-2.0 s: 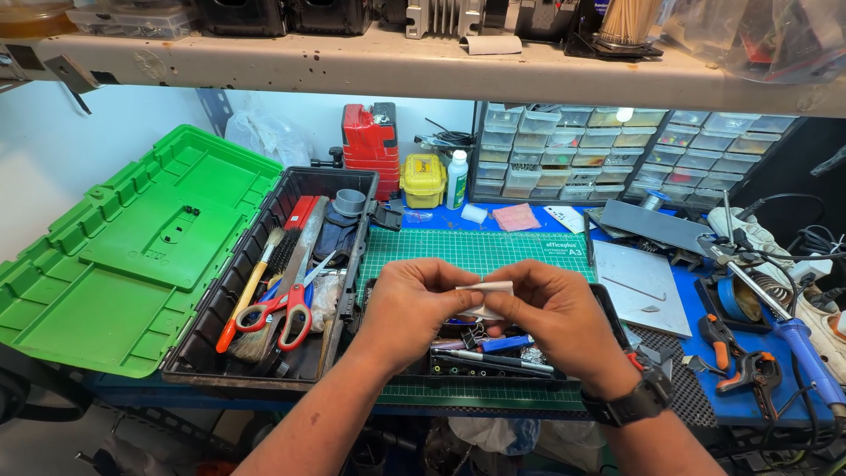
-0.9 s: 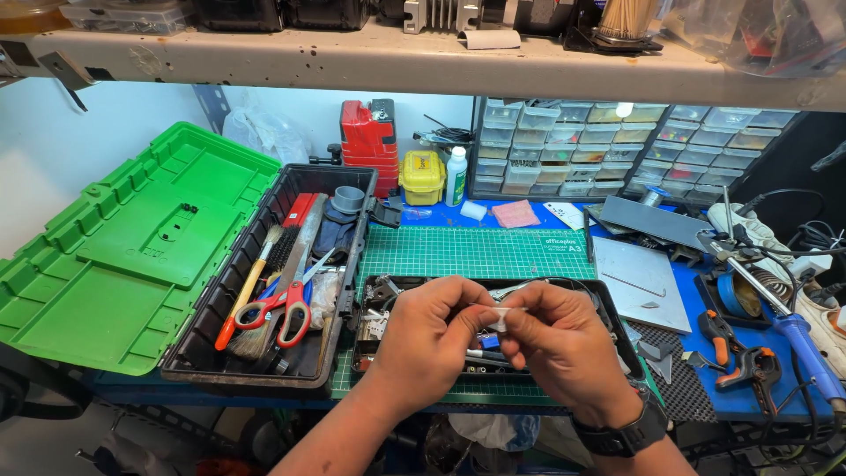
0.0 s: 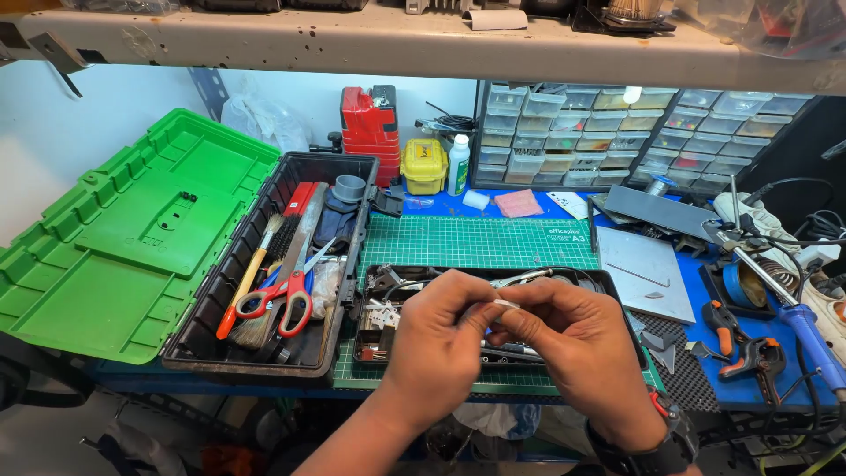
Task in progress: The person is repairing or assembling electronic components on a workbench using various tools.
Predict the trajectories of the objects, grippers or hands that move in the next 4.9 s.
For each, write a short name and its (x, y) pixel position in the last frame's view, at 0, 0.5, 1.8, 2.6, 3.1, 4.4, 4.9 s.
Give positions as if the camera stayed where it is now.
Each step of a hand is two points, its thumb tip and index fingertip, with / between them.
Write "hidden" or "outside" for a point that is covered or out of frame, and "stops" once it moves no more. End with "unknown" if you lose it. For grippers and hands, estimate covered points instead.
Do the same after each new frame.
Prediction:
small white paper scrap: (504, 304) (520, 291) (508, 463) hidden hidden hidden hidden
thin black cable: hidden (490, 282) (490, 282) (490, 282) (490, 282) (470, 261) (436, 166)
left hand: (499, 311)/(498, 312) (517, 306)/(518, 303) outside outside (412, 453)/(410, 438) (410, 278)/(411, 272) (348, 157)/(369, 145)
right hand: (510, 315)/(499, 301) (539, 296)/(528, 297) (514, 462)/(517, 454) (497, 459)/(494, 466) (620, 385)/(619, 384) (504, 281)/(505, 251) (514, 191)/(505, 216)

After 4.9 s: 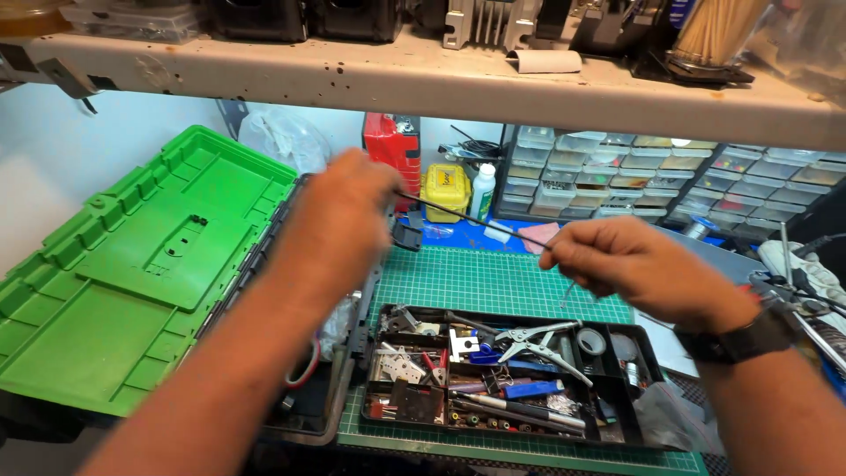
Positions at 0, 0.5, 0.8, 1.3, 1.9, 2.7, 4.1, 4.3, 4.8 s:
thin black cable: (473, 219) (482, 218) (522, 135) (557, 166) (551, 214) (553, 215) (556, 235) (547, 242) (495, 235)
left hand: (371, 203)/(396, 190) (333, 220)/(339, 217) (401, 251)/(402, 242) (483, 296)/(484, 292) (502, 326)/(500, 323) (514, 340)/(519, 341) (527, 252)/(551, 264) (521, 231)/(558, 242) (435, 208)/(466, 225)
right hand: (559, 248)/(546, 274) (617, 248)/(618, 268) (610, 254)/(593, 266) (560, 263)/(549, 256) (559, 254)/(551, 250) (556, 265)/(545, 255) (591, 245)/(553, 259) (537, 281)/(541, 264) (559, 308)/(546, 286)

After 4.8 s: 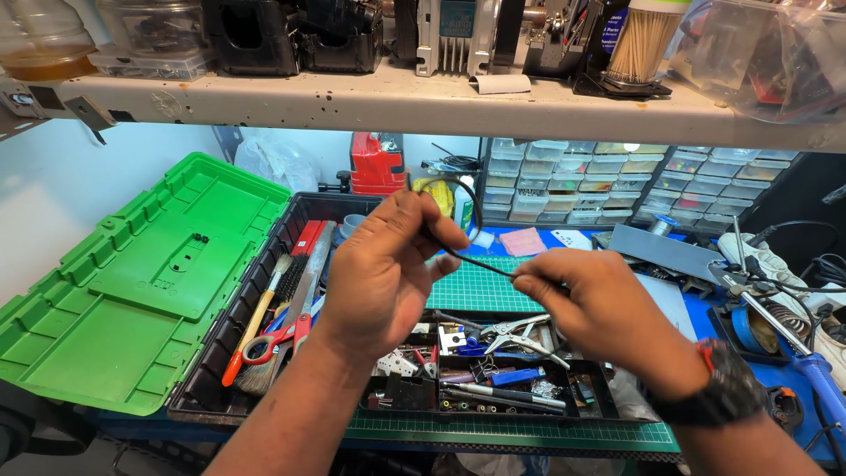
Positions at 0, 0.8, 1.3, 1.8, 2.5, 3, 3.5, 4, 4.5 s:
thin black cable: (459, 225) (489, 243) (461, 246) (476, 250) (468, 259) (468, 263) (480, 268) (471, 257) (483, 278)
left hand: (411, 206)/(435, 218) (455, 240)/(483, 239) (427, 228)/(439, 233) (462, 257)/(477, 272) (456, 265)/(472, 274) (444, 263)/(466, 262) (477, 269)/(473, 256) (468, 258)/(479, 274) (487, 275)/(495, 286)
right hand: (519, 286)/(508, 269) (497, 279)/(482, 238) (506, 286)/(505, 282) (514, 275)/(500, 268) (464, 312)/(468, 292) (481, 297)/(476, 267) (498, 291)/(486, 283) (504, 291)/(484, 272) (521, 290)/(511, 273)

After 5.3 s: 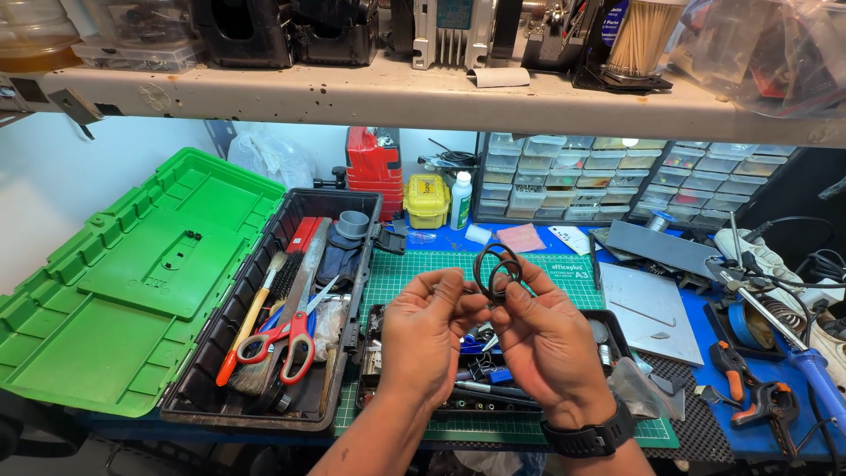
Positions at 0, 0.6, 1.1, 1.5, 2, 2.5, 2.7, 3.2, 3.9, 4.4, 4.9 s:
thin black cable: (497, 270) (504, 263) (484, 279) (491, 289) (484, 301) (459, 283) (444, 277) (440, 273) (411, 269) (273, 229) (297, 225)
left hand: (452, 277)/(460, 276) (485, 286)/(487, 281) (474, 269)/(465, 240) (452, 275)/(476, 273) (428, 268)/(429, 254) (449, 292)/(457, 284) (427, 279)/(438, 276) (414, 271)/(426, 272) (396, 269)/(405, 265) (257, 221)/(256, 206) (285, 217)/(290, 204)
right hand: (518, 286)/(508, 261) (514, 279)/(519, 249) (498, 294)/(497, 261) (518, 299)/(508, 267) (511, 310)/(501, 280) (471, 298)/(474, 273) (469, 308)/(462, 286) (464, 307)/(458, 315) (478, 300)/(458, 289) (554, 369)/(542, 337) (572, 393)/(558, 357)

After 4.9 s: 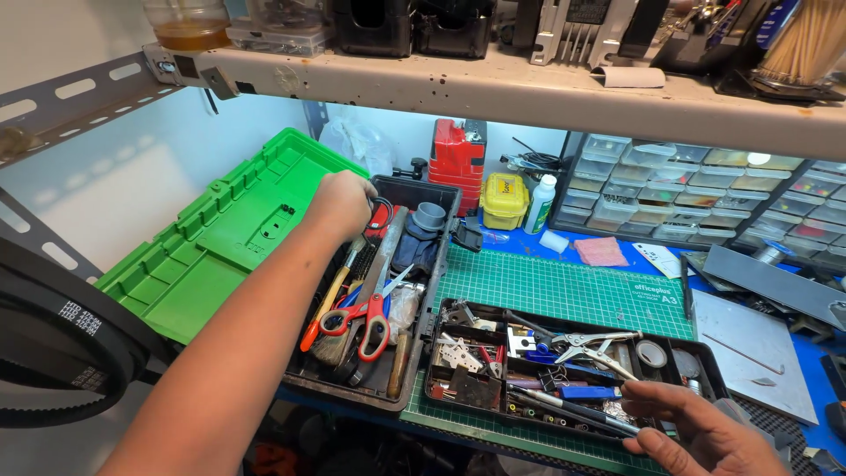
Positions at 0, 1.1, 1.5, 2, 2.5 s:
thin black cable: (378, 214) hidden hidden hidden (408, 205)
left hand: (370, 205)/(376, 194) (388, 223)/(390, 221) (392, 214)/(391, 215) (388, 208)/(387, 204) (443, 313)/(452, 305)
right hand: (650, 433)/(636, 391) outside/(666, 441) outside/(671, 445) outside/(661, 444) (601, 416)/(602, 396)

